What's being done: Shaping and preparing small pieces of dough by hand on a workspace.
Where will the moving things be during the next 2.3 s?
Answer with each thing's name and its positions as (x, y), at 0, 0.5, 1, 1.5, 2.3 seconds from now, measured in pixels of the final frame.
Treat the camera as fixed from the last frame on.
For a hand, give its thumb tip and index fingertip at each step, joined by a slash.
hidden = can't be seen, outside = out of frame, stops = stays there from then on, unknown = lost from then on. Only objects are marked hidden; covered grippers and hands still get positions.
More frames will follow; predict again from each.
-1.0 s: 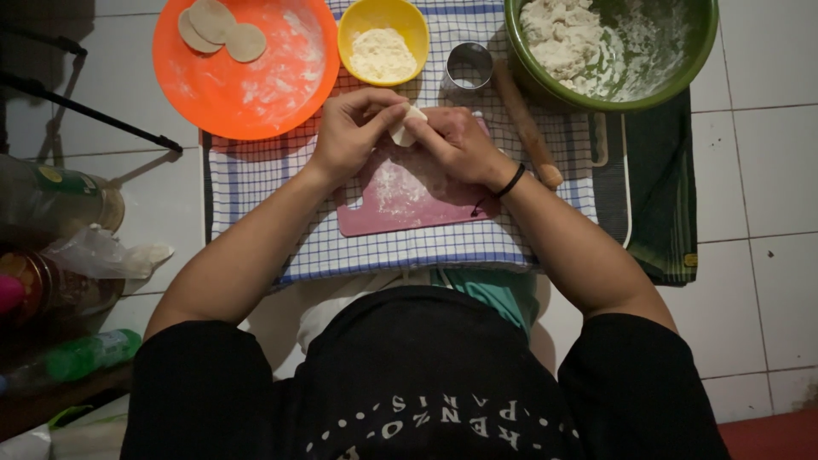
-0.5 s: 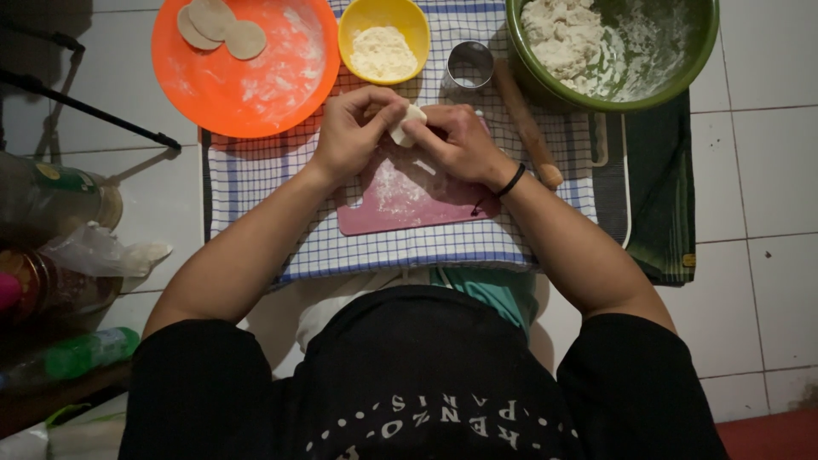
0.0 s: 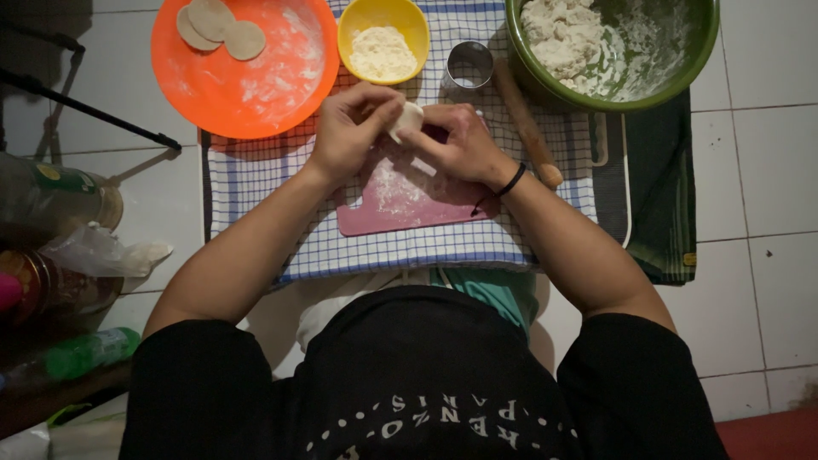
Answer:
left hand: (397, 110)/(402, 98) (404, 113)/(409, 104) (408, 122)/(414, 106) (398, 108)/(400, 100) (388, 92)/(403, 95)
right hand: (404, 137)/(406, 138) (408, 130)/(416, 138) (408, 132)/(413, 138) (403, 134)/(412, 136) (409, 127)/(405, 121)

